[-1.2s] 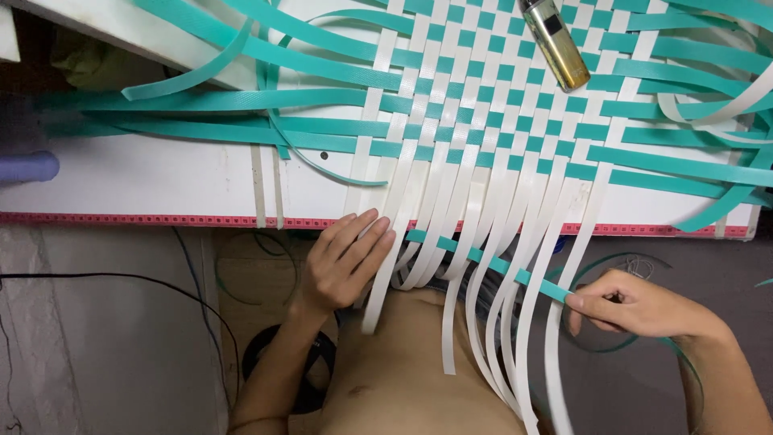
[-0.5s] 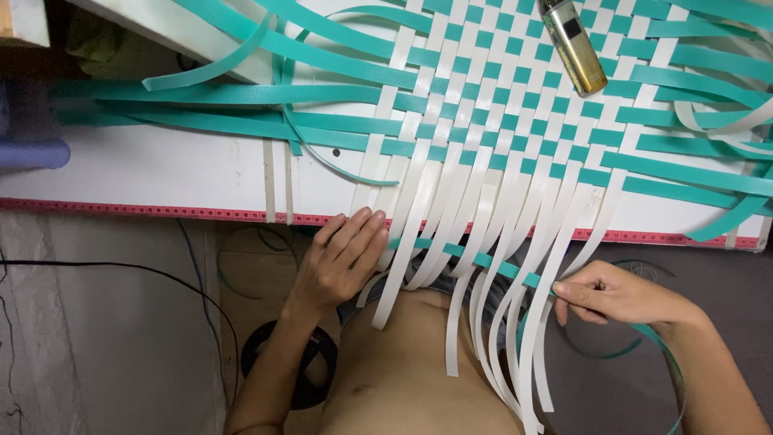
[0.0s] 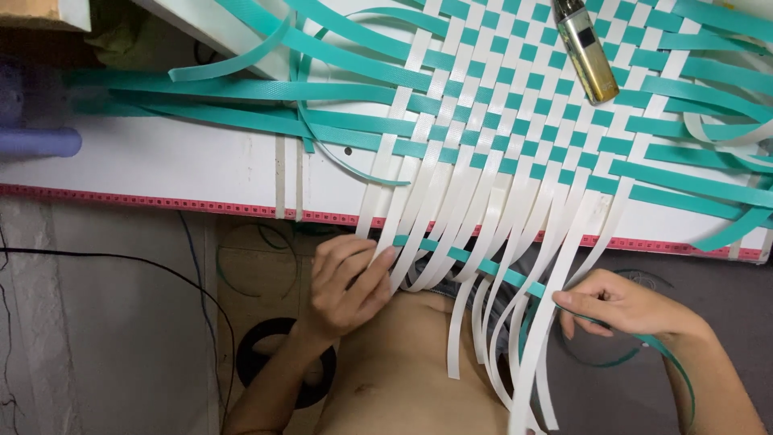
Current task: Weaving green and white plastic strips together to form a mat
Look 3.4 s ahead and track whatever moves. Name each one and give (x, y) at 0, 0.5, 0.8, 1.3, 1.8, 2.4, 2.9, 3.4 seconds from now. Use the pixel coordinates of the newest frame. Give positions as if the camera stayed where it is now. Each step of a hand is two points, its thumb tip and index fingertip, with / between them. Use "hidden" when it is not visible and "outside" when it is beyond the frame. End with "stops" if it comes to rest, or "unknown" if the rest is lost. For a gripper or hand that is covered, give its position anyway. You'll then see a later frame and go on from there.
green plastic strip: (512, 278) (493, 268) (489, 266) (471, 227) (438, 212) (479, 189) (464, 178) (454, 187)
left hand: (388, 264)/(393, 252) (376, 236)/(390, 249) (373, 232)/(378, 236) (183, 151)/(193, 154) (113, 137)/(118, 134) (101, 102)/(90, 91) (116, 97)/(112, 82) (69, 92)/(96, 129)
right hand: (554, 297)/(572, 344) (535, 287)/(547, 331) (532, 287)/(580, 322) (655, 299)/(663, 331) (738, 263)/(738, 270) (734, 223)/(726, 256) (730, 225)/(720, 255) (754, 260)/(757, 295)

